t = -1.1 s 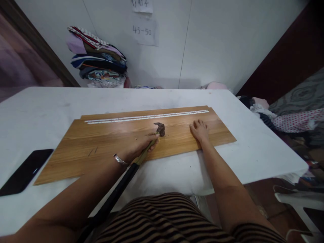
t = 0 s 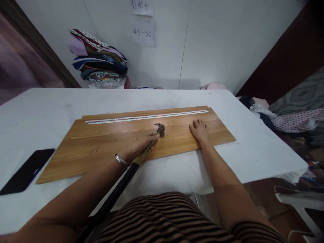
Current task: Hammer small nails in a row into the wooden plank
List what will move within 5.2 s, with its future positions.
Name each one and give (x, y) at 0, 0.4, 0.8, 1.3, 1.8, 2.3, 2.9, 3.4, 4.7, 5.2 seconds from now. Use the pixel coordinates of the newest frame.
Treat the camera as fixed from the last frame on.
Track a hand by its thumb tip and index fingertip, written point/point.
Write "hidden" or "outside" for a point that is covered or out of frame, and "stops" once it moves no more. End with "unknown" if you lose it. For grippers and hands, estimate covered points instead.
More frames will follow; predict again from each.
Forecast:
claw hammer with black grip: (139, 161) (139, 161) (138, 160) (138, 161) (138, 161) (138, 161) (139, 161) (154, 141) (179, 163) (177, 162)
left hand: (160, 135)/(157, 140) (160, 136)/(157, 140) (160, 135)/(157, 138) (160, 135)/(157, 138) (159, 135)/(157, 139) (160, 134)/(157, 137) (161, 134)/(158, 138) (162, 111)/(161, 115) (133, 142)/(135, 136) (132, 142)/(137, 137)
right hand: (192, 125)/(192, 123) (191, 125)/(192, 123) (192, 125)/(193, 123) (191, 125)/(192, 123) (191, 125)/(192, 123) (191, 125)/(192, 123) (191, 125)/(192, 123) (170, 127)/(169, 129) (165, 148)/(172, 146) (163, 148)/(170, 146)

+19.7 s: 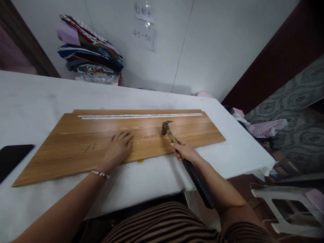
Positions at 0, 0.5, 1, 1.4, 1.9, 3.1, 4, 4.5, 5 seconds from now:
small metal nail: (94, 146) (94, 146) (94, 146) hidden hidden hidden hidden (118, 142) hidden
left hand: (130, 139)/(134, 137) (130, 141)/(134, 138) (133, 142)/(137, 143) (120, 143)/(124, 141) (98, 145)/(100, 148) (101, 146)/(104, 147) (97, 143)/(99, 143) (122, 140)/(125, 140) (117, 146)/(123, 145)

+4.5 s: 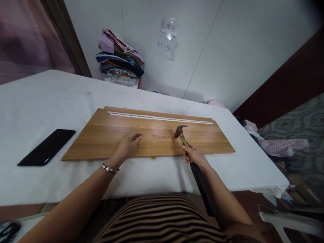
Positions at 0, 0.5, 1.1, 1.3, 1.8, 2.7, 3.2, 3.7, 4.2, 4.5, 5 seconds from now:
claw hammer with black grip: (192, 162) (192, 164) (195, 164) (196, 163) (196, 164) (197, 165) (197, 165) (198, 164) (198, 150) stops
small metal nail: (138, 137) hidden hidden hidden hidden hidden hidden hidden (155, 138) (170, 134) (178, 134)
left hand: (140, 136)/(142, 137) (135, 141)/(139, 141) (133, 140)/(134, 143) (133, 140)/(133, 144) (132, 141)/(132, 143) (138, 142)/(136, 147) (138, 142)/(137, 146) (136, 140)/(136, 145) (153, 139)/(151, 142) (168, 134)/(168, 136) (173, 133)/(172, 136)
right hand: (181, 147)/(185, 147) (182, 148)/(186, 149) (185, 147)/(189, 149) (185, 147)/(189, 148) (186, 148)/(188, 148) (185, 149)/(190, 150) (186, 149)/(190, 149) (188, 149)/(191, 148) (191, 135)/(192, 137) (196, 134)/(193, 135) (194, 134)/(191, 133)

